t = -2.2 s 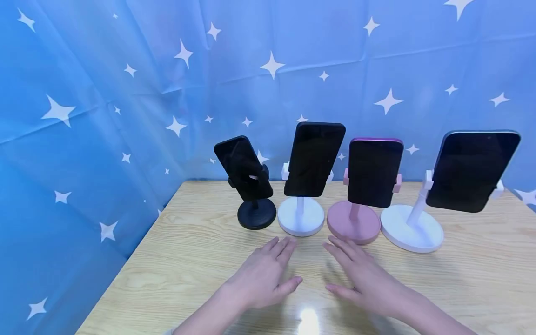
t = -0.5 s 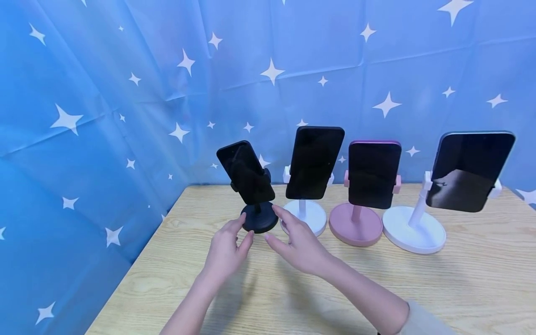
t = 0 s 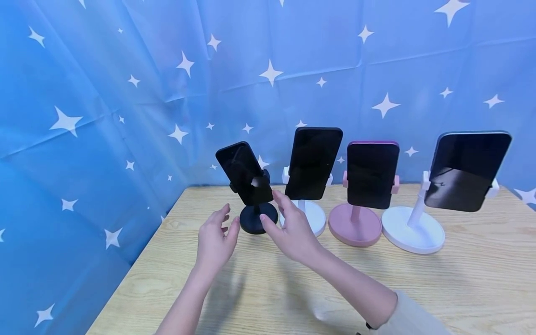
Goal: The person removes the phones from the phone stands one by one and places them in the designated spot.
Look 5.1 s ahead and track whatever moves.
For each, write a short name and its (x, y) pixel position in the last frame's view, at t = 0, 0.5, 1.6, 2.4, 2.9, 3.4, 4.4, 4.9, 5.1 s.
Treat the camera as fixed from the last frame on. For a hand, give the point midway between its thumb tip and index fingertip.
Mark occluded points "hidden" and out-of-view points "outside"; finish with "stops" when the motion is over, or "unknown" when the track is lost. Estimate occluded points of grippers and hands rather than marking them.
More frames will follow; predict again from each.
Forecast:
black smartphone: (245, 173) (245, 173) (242, 172) (240, 174) (239, 180) (242, 184) (280, 215) (320, 225) (337, 231)
black phone stand: (257, 212) (257, 212) (254, 214) (253, 214) (254, 218) (256, 227) (283, 264) (313, 274) (325, 281)
left hand: (241, 212) (233, 196) (240, 185) (240, 186) (242, 191) (242, 198) (274, 234) (309, 244) (322, 250)
right hand: (274, 203) (271, 188) (271, 173) (268, 175) (267, 183) (271, 186) (315, 217) (356, 227) (376, 234)

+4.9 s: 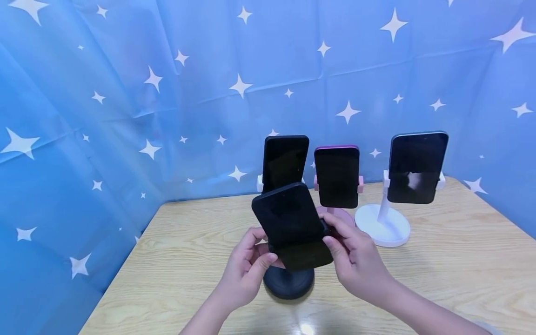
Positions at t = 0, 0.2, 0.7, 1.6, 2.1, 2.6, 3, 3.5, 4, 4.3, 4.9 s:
black smartphone: (293, 226) (308, 230) (319, 237) (324, 247) (324, 249) (313, 246) (308, 244) (311, 243) stops
black phone stand: (289, 274) (301, 280) (308, 288) (309, 292) (308, 293) (301, 295) (302, 293) stops
left hand: (284, 246) (297, 251) (308, 257) (313, 266) (309, 252) (322, 250) (329, 255) (323, 261) stops
right hand: (326, 225) (343, 230) (355, 237) (364, 246) (351, 234) (294, 233) (299, 230) (304, 227) stops

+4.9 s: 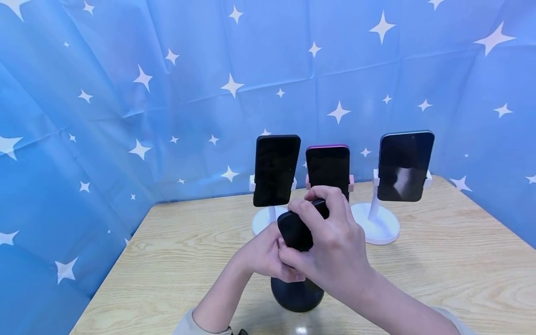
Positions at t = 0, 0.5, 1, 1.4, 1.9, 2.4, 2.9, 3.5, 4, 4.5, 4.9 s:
left hand: (315, 259) (316, 257) (317, 249) (317, 248) (317, 244) (318, 246) (319, 246) (321, 256) (323, 256) (320, 260) (319, 261)

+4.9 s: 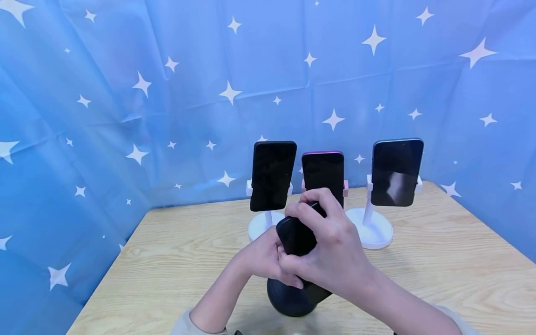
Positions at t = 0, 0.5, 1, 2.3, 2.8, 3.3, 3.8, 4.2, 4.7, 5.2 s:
black smartphone: (306, 244) (313, 250) (344, 255) (356, 313) (352, 321) (350, 320) (349, 317) stops
black phone stand: (291, 292) (289, 290) (292, 276) (224, 238) (220, 228) (219, 226) (221, 223) stops
left hand: (315, 263) (315, 258) (312, 255) (228, 210) (224, 200) (228, 198) (226, 196) (224, 197) stops
right hand: (291, 234) (291, 240) (341, 237) (335, 274) (333, 281) stops

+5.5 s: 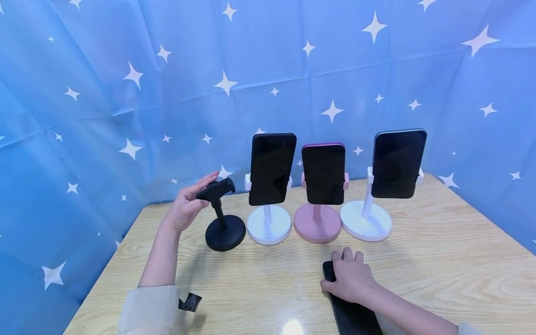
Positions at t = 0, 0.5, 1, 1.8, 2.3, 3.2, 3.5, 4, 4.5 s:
large black smartphone: (271, 168) (271, 168) (271, 168) (271, 168) (271, 168) (273, 168) (274, 171) (273, 180) (272, 188)
white phone stand: (268, 215) (268, 215) (268, 215) (268, 215) (268, 215) (268, 215) (269, 216) (269, 222) (271, 226)
left hand: (219, 190) (218, 190) (218, 189) (209, 183) (253, 167) (256, 176) (256, 178) (257, 187) (254, 196)
right hand: (334, 272) (334, 272) (333, 272) (305, 227) (293, 190) (295, 177) (294, 180) (293, 189) (293, 202)

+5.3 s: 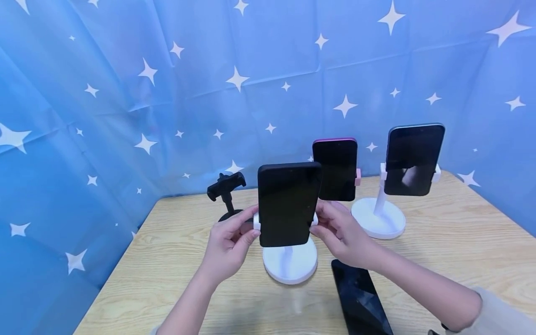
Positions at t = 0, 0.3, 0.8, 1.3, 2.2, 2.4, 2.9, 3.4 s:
large black smartphone: (288, 205) (298, 214) (310, 223) (309, 223) (300, 219) stops
white phone stand: (290, 255) (295, 267) (297, 273) stops
left hand: (266, 221) (275, 230) (285, 237) (284, 237) (298, 228) (302, 232) (291, 245) (291, 247)
right hand: (314, 222) (324, 233) (333, 242) (333, 240) (292, 199) (288, 198) (295, 195) (292, 194)

